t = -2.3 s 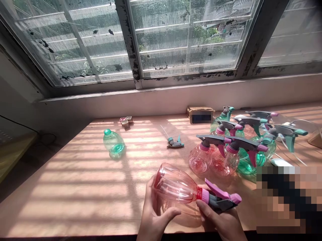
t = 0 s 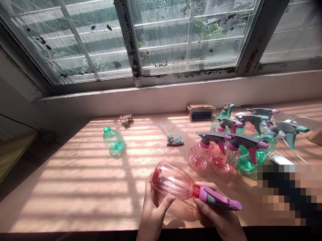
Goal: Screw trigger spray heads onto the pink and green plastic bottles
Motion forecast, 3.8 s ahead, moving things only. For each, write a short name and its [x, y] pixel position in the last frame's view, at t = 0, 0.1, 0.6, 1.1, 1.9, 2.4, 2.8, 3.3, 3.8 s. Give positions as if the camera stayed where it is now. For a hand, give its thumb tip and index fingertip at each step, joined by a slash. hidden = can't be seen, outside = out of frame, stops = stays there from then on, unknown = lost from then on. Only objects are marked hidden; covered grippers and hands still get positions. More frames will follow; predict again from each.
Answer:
right hand: [195, 197]/[194, 195] [196, 196]/[196, 198] [197, 195]/[197, 188] [196, 193]/[197, 189] [195, 196]/[195, 189] [195, 195]/[196, 189] [199, 195]/[198, 189] [199, 194]/[200, 198] [195, 194]/[195, 190]

